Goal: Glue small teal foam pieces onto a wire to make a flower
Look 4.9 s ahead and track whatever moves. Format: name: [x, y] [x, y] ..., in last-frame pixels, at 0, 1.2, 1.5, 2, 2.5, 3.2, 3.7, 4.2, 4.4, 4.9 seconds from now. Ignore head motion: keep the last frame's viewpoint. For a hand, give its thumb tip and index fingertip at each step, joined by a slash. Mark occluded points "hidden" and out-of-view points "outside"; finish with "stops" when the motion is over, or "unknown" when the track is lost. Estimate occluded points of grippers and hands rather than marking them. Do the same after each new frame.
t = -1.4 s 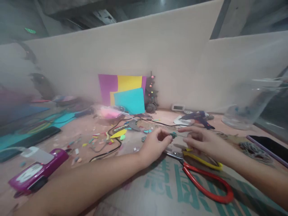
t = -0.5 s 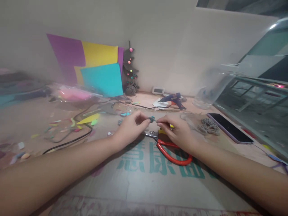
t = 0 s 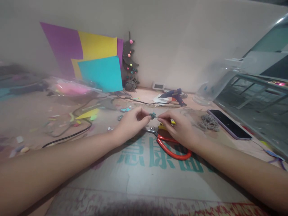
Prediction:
small teal foam flower on a wire: [153, 116] [154, 118] [155, 118] [156, 121] [156, 122] [156, 121] stops
left hand: [151, 117]/[148, 119] [153, 120]/[152, 120] [154, 119]/[152, 122] [156, 123]/[155, 125] [157, 124]/[156, 126] [154, 123]/[155, 125] [154, 121]/[153, 124] stops

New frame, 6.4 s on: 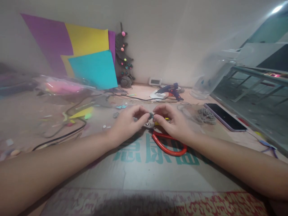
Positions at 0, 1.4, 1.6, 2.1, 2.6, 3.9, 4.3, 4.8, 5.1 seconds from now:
right hand: [153, 117]/[155, 113] [150, 116]/[150, 117] [150, 114]/[151, 119] [152, 114]/[153, 119] [151, 118]/[151, 121] [152, 114]/[150, 115] [151, 114]/[152, 117] [149, 115]/[153, 119] [149, 117]/[152, 121]

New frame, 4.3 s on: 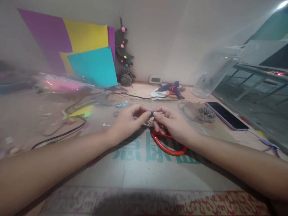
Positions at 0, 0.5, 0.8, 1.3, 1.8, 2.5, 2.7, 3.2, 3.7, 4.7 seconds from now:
left hand: [151, 113]/[149, 117] [153, 114]/[150, 116] [150, 113]/[146, 119] [145, 105]/[149, 114] [147, 110]/[144, 112] [145, 109]/[147, 108] [149, 112]/[149, 112] [149, 117]/[148, 120] [149, 117]/[147, 120] [148, 113]/[146, 117]

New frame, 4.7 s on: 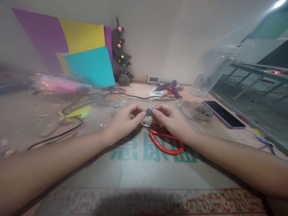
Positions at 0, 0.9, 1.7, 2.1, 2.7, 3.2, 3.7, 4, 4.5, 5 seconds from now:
right hand: [151, 109]/[153, 115] [150, 109]/[154, 115] [150, 112]/[152, 116] [150, 109]/[154, 114] [150, 111]/[153, 115] [149, 113]/[151, 115] [149, 115]/[151, 116] [149, 115]/[151, 117] [150, 112]/[150, 114] [149, 115]/[151, 116]

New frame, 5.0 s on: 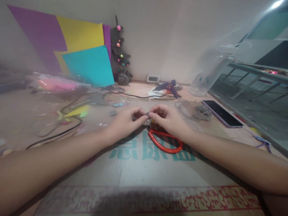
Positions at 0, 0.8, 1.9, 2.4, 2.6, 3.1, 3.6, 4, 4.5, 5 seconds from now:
left hand: [148, 116]/[146, 121] [146, 111]/[142, 115] [146, 112]/[143, 116] [147, 111]/[145, 114] stops

